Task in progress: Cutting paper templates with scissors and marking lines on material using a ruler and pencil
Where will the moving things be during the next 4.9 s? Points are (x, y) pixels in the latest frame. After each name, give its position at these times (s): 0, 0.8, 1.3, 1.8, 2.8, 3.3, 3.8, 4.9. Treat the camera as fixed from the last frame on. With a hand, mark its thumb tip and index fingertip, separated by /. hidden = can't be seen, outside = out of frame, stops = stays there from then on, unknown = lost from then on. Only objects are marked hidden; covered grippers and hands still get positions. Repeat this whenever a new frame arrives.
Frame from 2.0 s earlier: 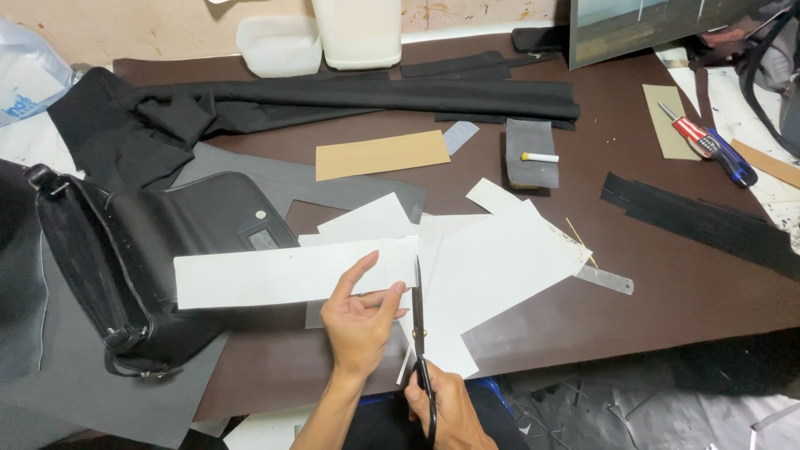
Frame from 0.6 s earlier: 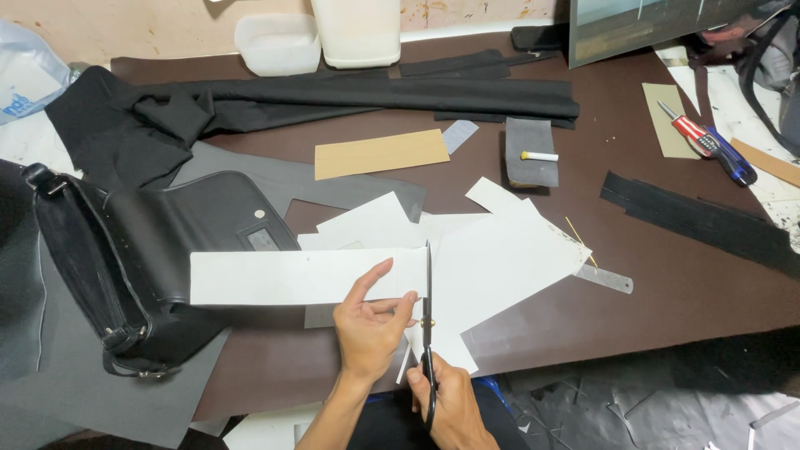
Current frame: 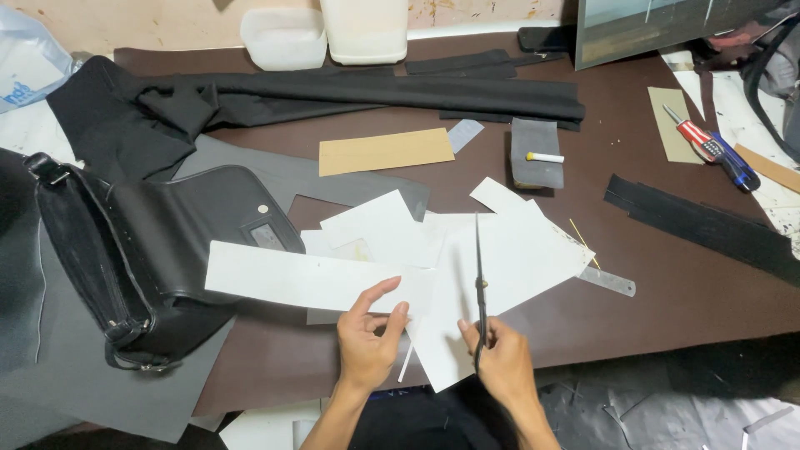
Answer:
long white paper strip: (319, 281) (300, 307) (290, 327) (288, 334) (361, 347) (395, 352) (369, 335) (373, 330)
black-handled scissors: (481, 290) (472, 253) (472, 253) (472, 253) (472, 253) (472, 253) (492, 279) (495, 289)
long steel ruler: (608, 281) (608, 281) (608, 281) (608, 281) (608, 281) (608, 281) (608, 281) (591, 272)
left hand: (403, 307)/(398, 282) (375, 346)/(375, 341) (364, 359)/(363, 353) (361, 371)/(361, 366) (430, 375)/(420, 363) (310, 343)/(319, 339) (303, 338)/(279, 325) (465, 357)/(457, 312)
right hand: (460, 324)/(471, 348) (481, 282)/(435, 246) (433, 273)/(439, 273) (428, 285)/(439, 289) (454, 340)/(455, 356) (488, 330)/(486, 342) (495, 279)/(493, 272) (616, 263)/(611, 261)

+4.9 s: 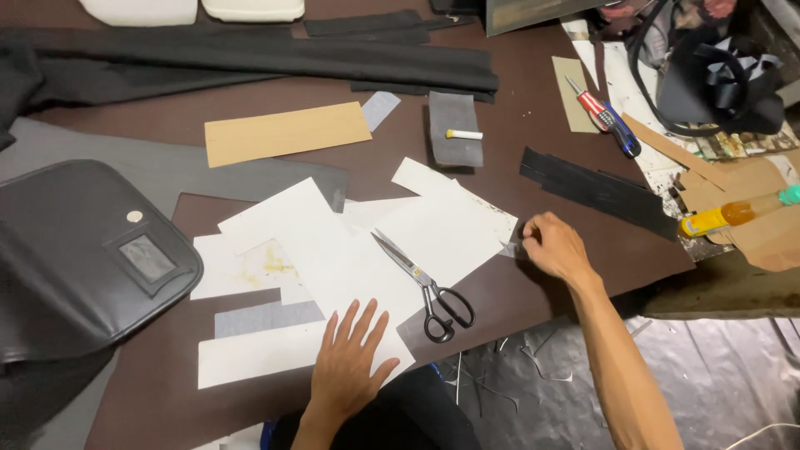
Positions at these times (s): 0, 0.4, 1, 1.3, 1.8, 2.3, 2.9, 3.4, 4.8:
long white paper strip: (295, 349) (295, 349) (295, 349) (295, 349) (295, 349) (295, 349) (295, 349) (285, 347) (154, 391)
long steel ruler: (511, 250) (515, 254) (525, 215) (599, 206) (466, 230) (388, 353) (379, 340) (412, 334) (371, 335)
left hand: (399, 360)/(387, 314) (399, 360)/(388, 313) (399, 362)/(386, 315) (397, 361)/(386, 314) (370, 359)/(363, 326) (211, 385)/(181, 372) (223, 379)/(195, 370) (231, 385)/(216, 369) (207, 397)/(186, 383)
right hand: (533, 242)/(528, 239) (520, 261)/(527, 256) (670, 245)/(681, 244) (764, 266)/(774, 266) (645, 324)/(648, 324) (545, 319)/(565, 334) (369, 369)/(365, 330) (380, 349)/(369, 325) (337, 360)/(320, 329)

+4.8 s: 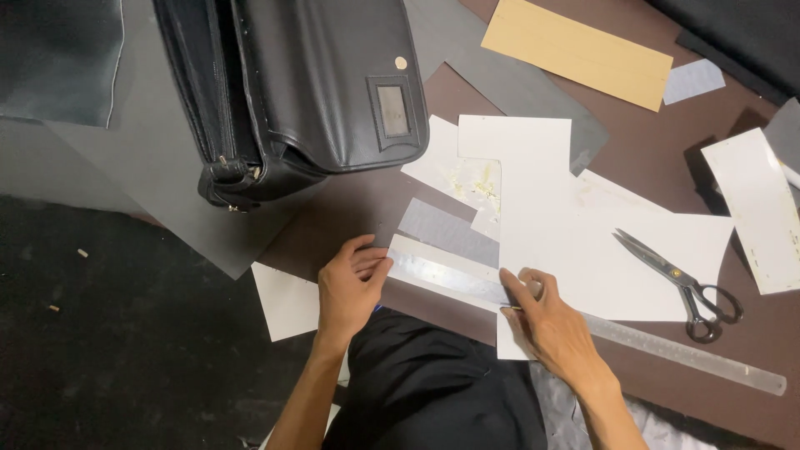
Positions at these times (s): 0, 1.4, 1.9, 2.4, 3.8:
left hand: (389, 263)/(376, 240) (398, 273)/(378, 241) (397, 274)/(375, 238) (397, 274)/(377, 242) (393, 298)/(397, 261)
right hand: (506, 311)/(505, 273) (524, 325)/(531, 304) (526, 324)/(530, 302) (526, 324)/(530, 302) (467, 230)/(435, 239)

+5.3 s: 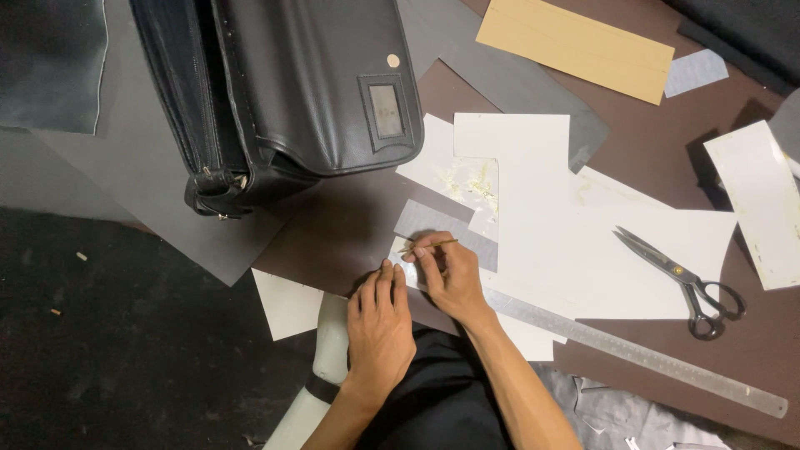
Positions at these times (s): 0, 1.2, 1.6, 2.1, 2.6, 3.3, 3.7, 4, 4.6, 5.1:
thin yellow pencil: (432, 245) (431, 248) (431, 248) (602, 292) (677, 338) (662, 343) (656, 342) (655, 342) (661, 344) (666, 351)
left hand: (393, 303)/(397, 267) (392, 303)/(398, 267) (394, 304)/(398, 267) (392, 307)/(399, 272) (413, 297)/(415, 272) (564, 332)/(575, 318) (555, 333)/(560, 316) stops
right hand: (419, 248)/(417, 250) (419, 249)/(415, 250) (419, 249)/(415, 251) (585, 281)/(588, 285) (672, 334)/(667, 331) (649, 337)/(651, 334) (643, 336)/(643, 333) (642, 337)/(642, 333) (648, 337)/(647, 333) (653, 342)/(653, 340)

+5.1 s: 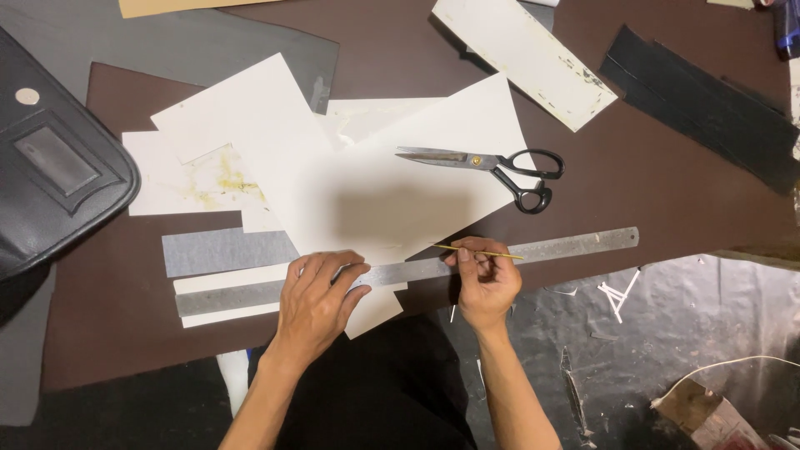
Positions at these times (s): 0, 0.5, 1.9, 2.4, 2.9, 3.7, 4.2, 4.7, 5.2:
long white paper strip: (275, 292) (275, 292) (275, 292) (275, 292) (275, 292) (163, 243) (61, 386) (300, 320) (313, 305)
long steel ruler: (409, 271) (409, 271) (409, 271) (409, 271) (400, 272) (408, 271) (476, 241) (436, 268) (444, 245)
thin yellow pencil: (479, 251) (478, 250) (436, 249) (445, 248) hidden hidden hidden hidden hidden
left hand: (369, 286)/(366, 269) (369, 286)/(365, 269) (370, 284)/(367, 268) (368, 284)/(367, 269) (351, 280)/(344, 249) (108, 208)/(75, 164) outside (264, 267)/(252, 248) (285, 243)/(267, 250)
right hand: (464, 249)/(465, 246) (462, 248)/(464, 244) (415, 257)/(410, 256) (420, 255)/(416, 252) (444, 286)/(440, 260) (437, 285)/(446, 273) (498, 271)/(504, 274) (458, 289)/(467, 293) (440, 274)/(467, 250)

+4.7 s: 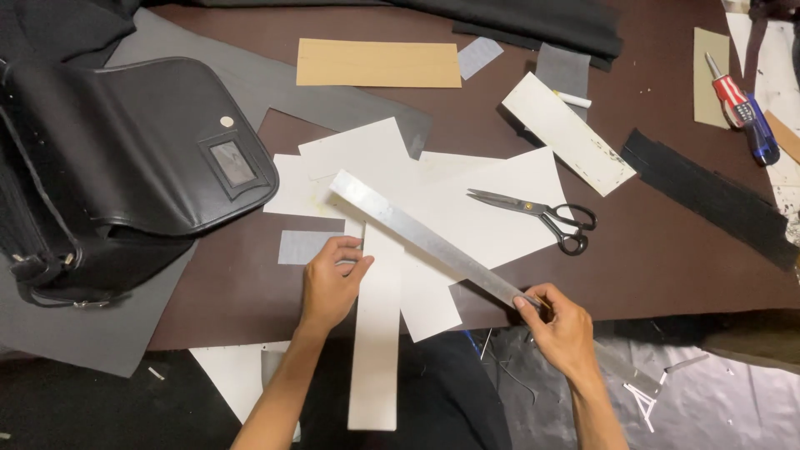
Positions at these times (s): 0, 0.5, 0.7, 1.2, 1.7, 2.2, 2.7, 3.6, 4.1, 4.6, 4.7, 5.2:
black-handled scissors: (535, 209) (535, 209) (535, 209) (542, 196) (549, 194) stops
long steel ruler: (496, 288) (505, 267) (499, 248) (490, 209) (472, 235) (472, 239) (465, 243) (469, 234) (470, 232) stops
left hand: (370, 259)/(360, 246) (382, 247)/(370, 250) (397, 277)/(381, 256) (402, 285)/(387, 261) (419, 313)/(385, 265) (414, 314)/(386, 265) (416, 315)/(387, 267) (398, 299)/(374, 240) (402, 298)/(373, 225) stops
right hand: (519, 300)/(524, 307) (505, 285)/(526, 269) (499, 261)/(511, 227) (498, 223)/(499, 202) (474, 245)/(474, 220) (471, 249)/(472, 226) (498, 233)/(509, 222) (460, 240)/(453, 231) (462, 238)/(452, 233) (473, 238)/(453, 229) stops

